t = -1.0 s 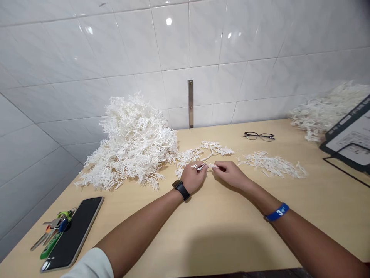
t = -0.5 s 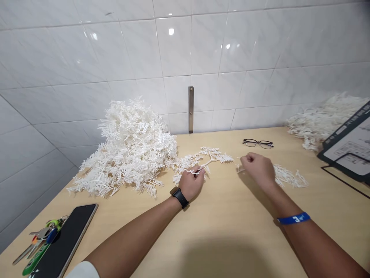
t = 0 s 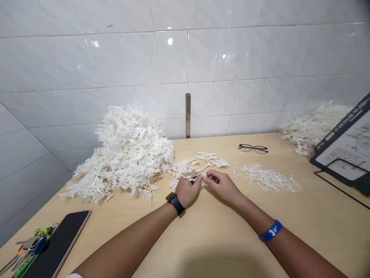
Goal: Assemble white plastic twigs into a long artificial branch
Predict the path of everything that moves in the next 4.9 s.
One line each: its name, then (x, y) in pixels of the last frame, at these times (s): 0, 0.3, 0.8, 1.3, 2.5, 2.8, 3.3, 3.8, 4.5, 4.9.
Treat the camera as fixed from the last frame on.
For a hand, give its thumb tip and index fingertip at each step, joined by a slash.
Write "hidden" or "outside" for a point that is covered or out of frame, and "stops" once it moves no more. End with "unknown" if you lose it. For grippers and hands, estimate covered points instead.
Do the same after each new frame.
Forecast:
small white plastic twig: (197, 178) (199, 180) (201, 184) (199, 182) (200, 185) (199, 183) (195, 181) (193, 176) (198, 175) (197, 176)
left hand: (201, 176)/(201, 184) (204, 180)/(203, 188) (203, 185)/(199, 191) (203, 182)/(200, 191) (203, 186)/(198, 190) (201, 186)/(196, 188) (202, 181)/(198, 188) (203, 175)/(199, 181) (200, 171)/(200, 182) (202, 178)/(204, 179)
right hand: (203, 179)/(205, 183) (206, 180)/(209, 186) (208, 185)/(214, 189) (227, 174)/(230, 179) (211, 182)/(215, 190) (212, 179)/(216, 186) (238, 162)/(239, 156) (242, 161)/(239, 153) (202, 175)/(204, 185) (202, 176)/(204, 184)

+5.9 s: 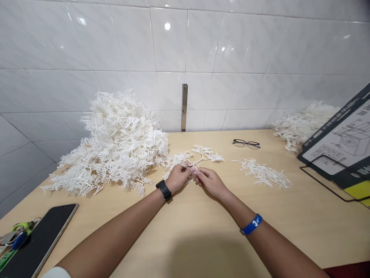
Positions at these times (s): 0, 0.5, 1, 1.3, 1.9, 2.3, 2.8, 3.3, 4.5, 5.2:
small white plastic twig: (193, 171) (193, 173) (192, 175) (191, 180) (191, 180) (186, 183) (188, 184) (192, 181) stops
left hand: (197, 169)/(193, 170) (196, 170)/(194, 179) (197, 171)/(191, 182) (196, 174)/(192, 184) (197, 168)/(195, 178) (193, 167)/(192, 171) (195, 167)/(191, 171) (199, 170)/(194, 177) (201, 175)/(197, 181) (199, 171)/(196, 178)
right hand: (196, 171)/(197, 181) (194, 171)/(197, 181) (194, 172)/(196, 183) (195, 174)/(201, 185) (193, 173)/(195, 181) (189, 181)/(193, 190) (245, 155)/(244, 163) (195, 171)/(203, 181) (195, 178)/(196, 186) (196, 174)/(199, 184)

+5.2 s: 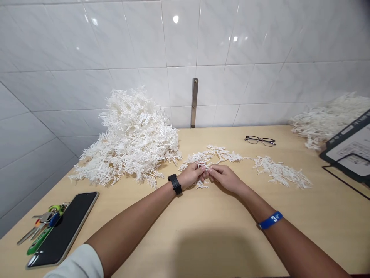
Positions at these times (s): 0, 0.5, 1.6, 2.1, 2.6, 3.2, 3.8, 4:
small white plastic twig: (202, 177) (201, 178) (198, 179) (202, 176) (201, 180) (206, 179) (207, 185) (220, 184)
left hand: (210, 167)/(206, 173) (209, 170)/(206, 174) (206, 164)/(202, 168) (211, 166)/(207, 171) (207, 167)/(205, 172) (208, 163)/(208, 161) (201, 165)/(209, 157) (195, 162)/(203, 154)
right hand: (207, 169)/(209, 179) (207, 172)/(211, 183) (253, 152)/(254, 156) (205, 169)/(208, 178) (210, 167)/(213, 179) (224, 154)/(220, 155) (205, 180)/(201, 175) (209, 170)/(209, 172)

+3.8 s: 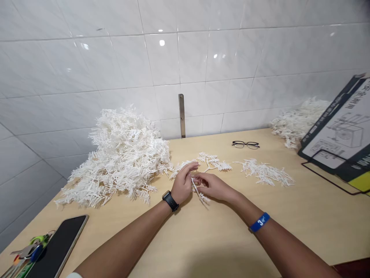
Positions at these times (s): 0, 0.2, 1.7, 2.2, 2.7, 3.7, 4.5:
small white plastic twig: (200, 194) (212, 191) (224, 148) (188, 147) (194, 149) stops
left hand: (192, 174)/(199, 166) (187, 172)/(194, 163) (194, 182)/(196, 174) (194, 180)/(198, 180) (194, 178)/(197, 180) (184, 169)/(186, 169) (190, 167)/(192, 168)
right hand: (198, 189)/(194, 184) (201, 178)/(201, 180) (224, 143)/(218, 148) (193, 138)/(193, 143) (203, 145)/(203, 151) (189, 170)/(186, 165) (199, 163)/(195, 163)

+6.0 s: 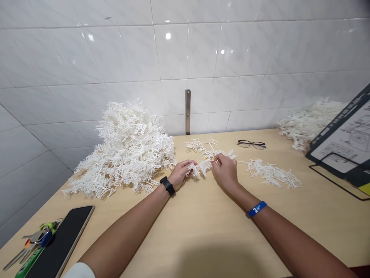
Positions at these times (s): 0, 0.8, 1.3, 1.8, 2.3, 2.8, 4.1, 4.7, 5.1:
left hand: (196, 164)/(197, 166) (198, 167)/(199, 164) (202, 168)/(203, 168) (199, 170)/(198, 168) (200, 170)/(200, 171) (200, 171)/(200, 175) (203, 170)/(194, 179) (202, 171)/(198, 180) (202, 172)/(195, 179)
right hand: (214, 162)/(213, 162) (212, 160)/(209, 163) (209, 165)/(208, 170) (201, 173)/(200, 174) (200, 173)/(203, 179) (199, 175)/(205, 181) (201, 176)/(202, 182) (201, 174)/(202, 182) (198, 179)/(202, 187)

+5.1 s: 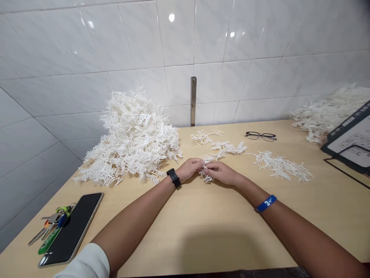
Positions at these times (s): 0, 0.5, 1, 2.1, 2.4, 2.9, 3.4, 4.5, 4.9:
forked white plastic branch: (219, 154) (219, 155) (222, 154) (224, 153) (224, 153) (225, 151) stops
left hand: (207, 164)/(200, 170) (202, 158)/(196, 164) (208, 160)/(206, 167) (212, 166)/(207, 174) (211, 166)/(208, 174) (211, 164)/(206, 173) (209, 162)/(201, 169) (202, 156)/(200, 163) (211, 163)/(208, 171)
right hand: (203, 170)/(207, 178) (204, 170)/(209, 178) (206, 162)/(207, 168) (270, 142)/(269, 147) (261, 141)/(254, 146) (208, 172)/(204, 166) (209, 166)/(211, 176) (212, 160)/(215, 168) (209, 162)/(211, 170)

